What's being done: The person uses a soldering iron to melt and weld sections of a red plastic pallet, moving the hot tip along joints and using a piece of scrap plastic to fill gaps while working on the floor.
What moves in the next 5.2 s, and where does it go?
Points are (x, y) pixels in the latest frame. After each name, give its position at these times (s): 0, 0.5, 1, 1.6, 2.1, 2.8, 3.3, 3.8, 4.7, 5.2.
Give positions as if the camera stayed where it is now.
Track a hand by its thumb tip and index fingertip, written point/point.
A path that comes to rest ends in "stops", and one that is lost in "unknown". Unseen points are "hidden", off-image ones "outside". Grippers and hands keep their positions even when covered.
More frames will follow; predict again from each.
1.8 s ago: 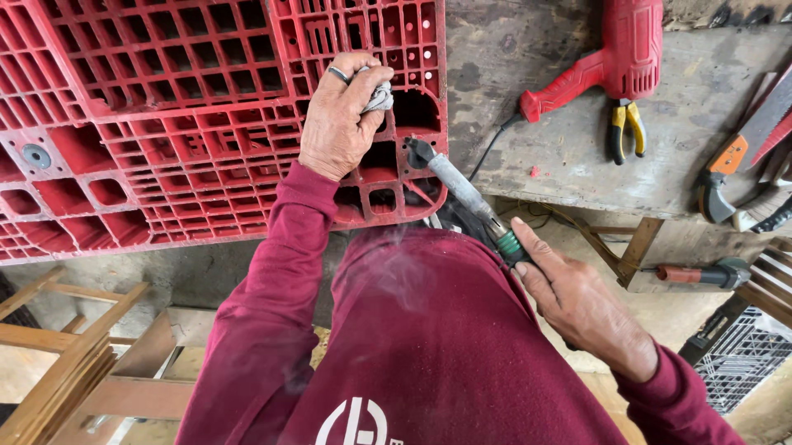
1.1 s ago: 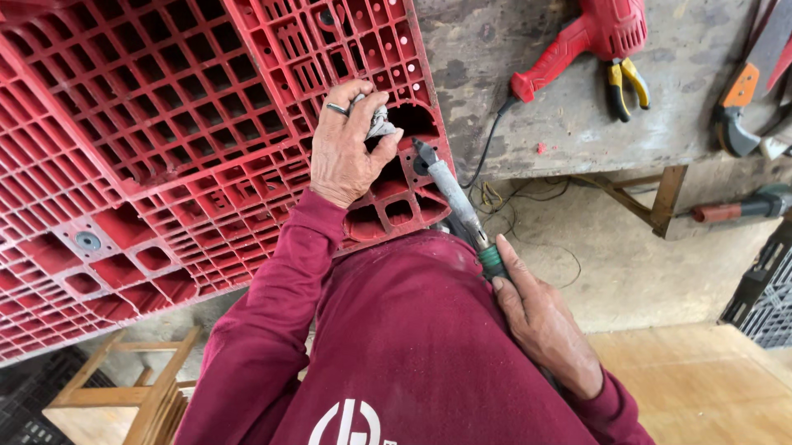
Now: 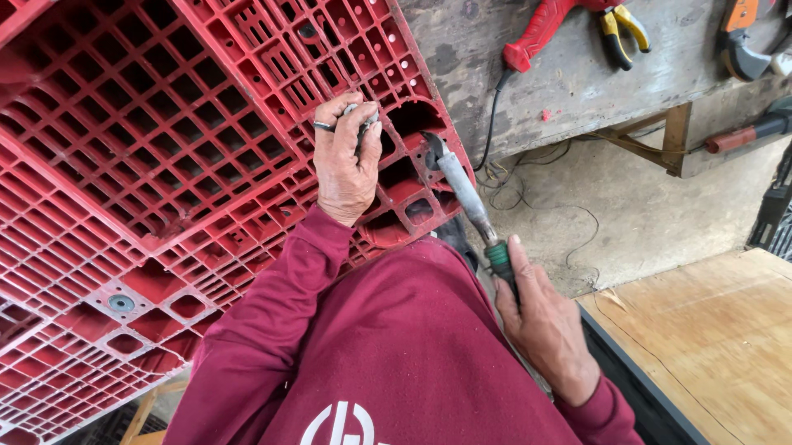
green-handled soldering iron: (490, 237) (513, 215) (513, 208) (518, 200) (528, 203) (512, 214) (522, 207) (519, 217) (512, 233) (505, 242)
right hand: (498, 285)/(516, 235) (571, 263)/(533, 216) (561, 267)/(528, 204) (583, 257)/(539, 194) (585, 258)/(550, 197) (567, 269)/(527, 211) (575, 268)/(538, 203) (564, 265)/(540, 220) (547, 282)/(523, 236) (528, 297)/(521, 246)

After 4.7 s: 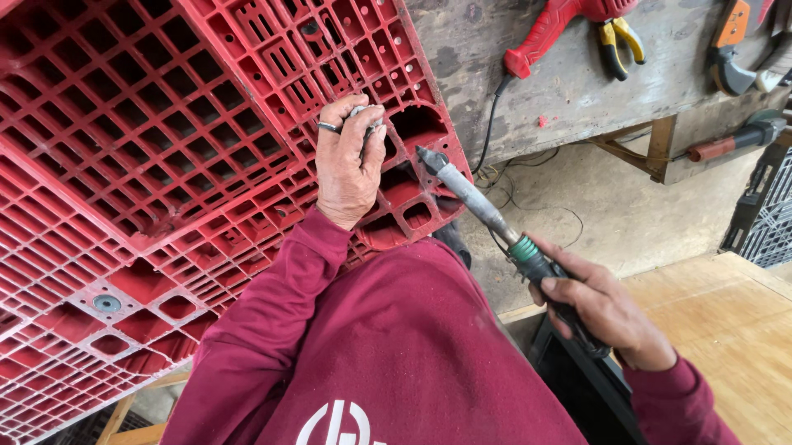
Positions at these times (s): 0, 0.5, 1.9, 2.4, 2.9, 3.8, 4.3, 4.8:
green-handled soldering iron: (514, 239) (506, 247) (446, 96) (413, 117) (406, 95) (382, 224) (361, 258) (380, 218)
crumpled grey rag: hidden hidden (436, 211) (429, 256) (429, 260) hidden hidden (352, 353)
red plastic pallet: (189, 171) (189, 171) (189, 171) (267, 174) (282, 168) (290, 194) (293, 163) (283, 182)
left hand: (380, 129)/(379, 112) (384, 132)/(382, 114) (443, 203)/(440, 202) (439, 239)/(438, 236) (398, 244)/(413, 240) (305, 356)/(290, 340) (270, 367)/(264, 353) (347, 336)/(341, 337)
right hand: (547, 288)/(524, 242) (528, 302)/(521, 251) (464, 152)/(473, 128) (447, 153)/(443, 117) (447, 137)/(437, 96) (412, 251)/(403, 231) (395, 281)/(382, 264) (415, 242)/(396, 221)

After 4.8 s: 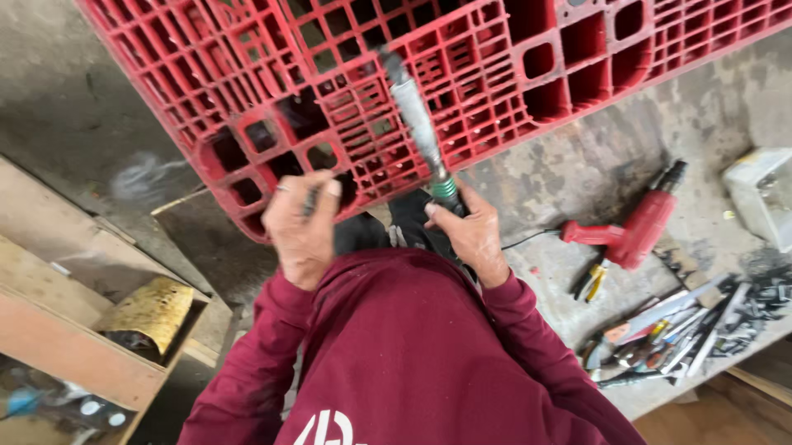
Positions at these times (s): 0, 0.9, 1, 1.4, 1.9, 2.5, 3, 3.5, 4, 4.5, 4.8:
green-handled soldering iron: (437, 167) (569, 128) (557, 129) (569, 122) (571, 90) (554, 107) (516, 125) (513, 103) (519, 107) (377, 217) (375, 220)
crumpled grey rag: (311, 201) (447, 199) (449, 200) hidden hidden hidden (386, 201) (387, 206) (373, 207) hidden hidden
red plastic pallet: (384, 74) (433, 91) (424, 94) (440, 84) (407, 74) (391, 72) (394, 87) (386, 91) (396, 92) (368, 82) (368, 82)
left hand: (330, 185)/(326, 180) (469, 195)/(451, 165) (473, 195)/(458, 168) (519, 199)/(526, 177) (500, 161)/(500, 158) (483, 171)/(488, 164) (408, 196)/(410, 189) (409, 204)/(400, 174) (394, 200)/(387, 177) (299, 189)/(283, 168) (253, 193)/(237, 149)
right hand: (432, 208)/(437, 183) (535, 169)/(553, 149) (529, 172)/(546, 153) (541, 165)/(560, 149) (552, 138)/(577, 115) (535, 150)/(558, 130) (494, 164)/(513, 149) (494, 145)/(513, 129) (500, 149)/(515, 130) (383, 250)/(393, 222) (381, 254)/(387, 230)

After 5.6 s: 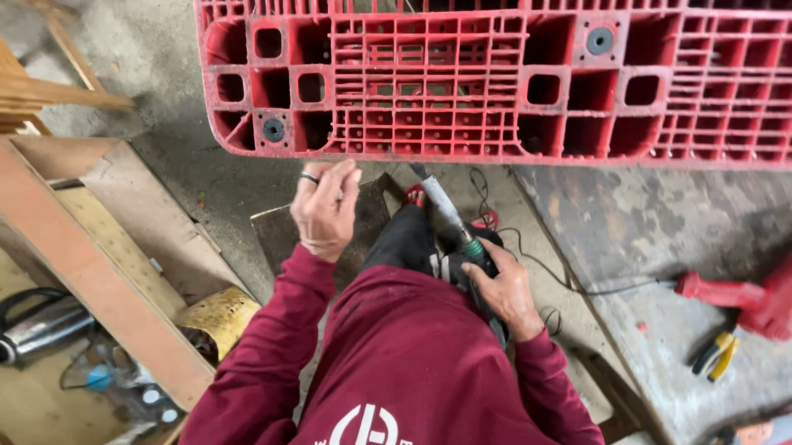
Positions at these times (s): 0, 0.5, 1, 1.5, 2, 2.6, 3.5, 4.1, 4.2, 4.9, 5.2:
green-handled soldering iron: (462, 231) (438, 223) (414, 229) (421, 232) (422, 233) (423, 230) (420, 238) (436, 228) (436, 227) (434, 229) (437, 223)
crumpled grey rag: hidden hidden (358, 176) (361, 193) (367, 190) hidden hidden hidden hidden (376, 177) (377, 180)
left hand: (355, 174)/(352, 163) (366, 141)/(365, 126) (372, 161)/(369, 149) (350, 166)/(354, 170) (365, 192)/(371, 168) (346, 164)/(349, 139) (350, 169)/(341, 144) (363, 185)/(363, 163) (369, 184)/(362, 162) (378, 178)/(371, 167) (377, 181)/(373, 170)
right hand: (466, 266)/(479, 238) (447, 246)/(444, 219) (425, 246)/(414, 225) (434, 246)/(416, 229) (436, 248)/(421, 229) (439, 243)/(420, 229) (435, 257)/(422, 241) (449, 246)/(436, 227) (448, 245)/(433, 227) (447, 244)/(432, 225) (455, 234)/(432, 224)

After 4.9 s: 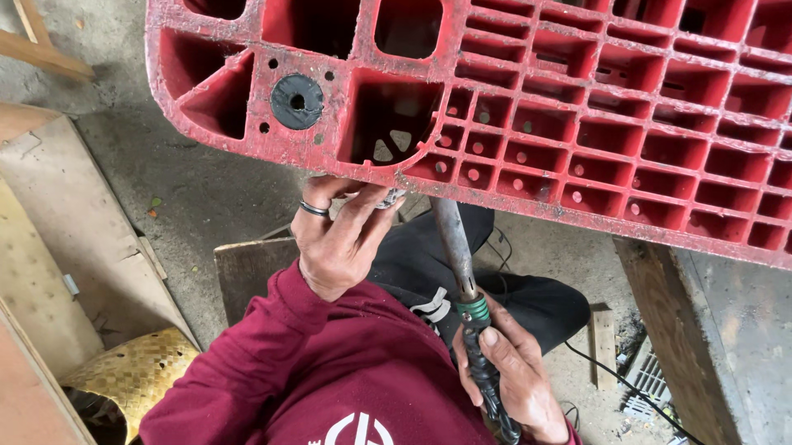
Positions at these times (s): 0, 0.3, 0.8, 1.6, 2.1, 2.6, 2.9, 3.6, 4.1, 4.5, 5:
green-handled soldering iron: (469, 297) (480, 292) (474, 295) (429, 315) (420, 318) (437, 303) (456, 306) (471, 304) (472, 303) (480, 298) (445, 312)
left hand: (392, 199)/(383, 180) (389, 203)/(385, 185) (385, 201)/(382, 179) (378, 206)/(390, 185) (383, 201)/(397, 181) (382, 201)/(397, 180) (382, 203)/(396, 183) (381, 204)/(398, 191) (392, 207)/(410, 195) (387, 210)/(402, 199) (379, 209)/(392, 193)
right hand: (490, 332)/(467, 287) (511, 323)/(468, 287) (502, 322)/(462, 293) (448, 352)/(421, 311) (439, 357)/(416, 311) (448, 343)/(435, 300) (488, 338)/(442, 300) (489, 340)/(469, 298) (491, 341)/(471, 298) (507, 328)/(470, 291) (461, 352)/(438, 307)

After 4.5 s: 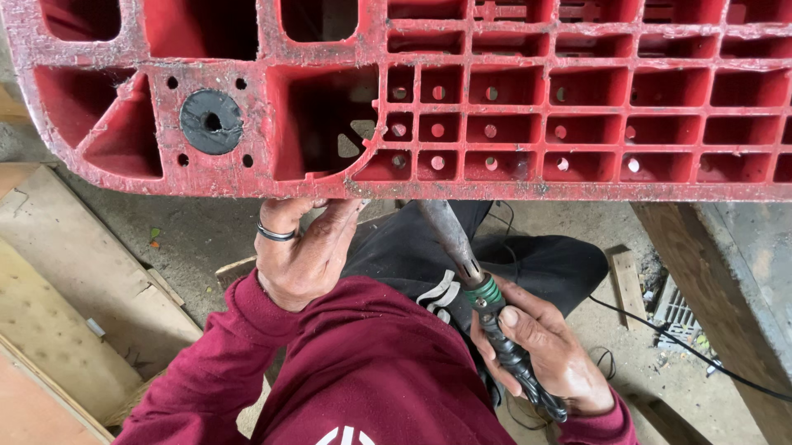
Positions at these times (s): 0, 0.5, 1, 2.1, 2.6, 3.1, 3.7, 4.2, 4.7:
green-handled soldering iron: (478, 279) (440, 301) (408, 327) (406, 325) (409, 315) (408, 327) (404, 332) (435, 339) (489, 315)
left hand: (349, 203)/(353, 189) (340, 203)/(340, 185) (339, 193)/(330, 185) (342, 198)/(336, 186) (335, 203)/(340, 190) (331, 207)/(335, 191) (331, 206)/(333, 187) (332, 210)/(328, 188) (399, 192)/(356, 216)
right hand: (511, 310)/(467, 273) (462, 343)/(434, 296) (427, 370)/(393, 333) (424, 368)/(387, 321) (421, 364)/(404, 311) (428, 369)/(392, 320) (426, 376)/(387, 328) (451, 382)/(426, 334) (487, 355)/(483, 305)

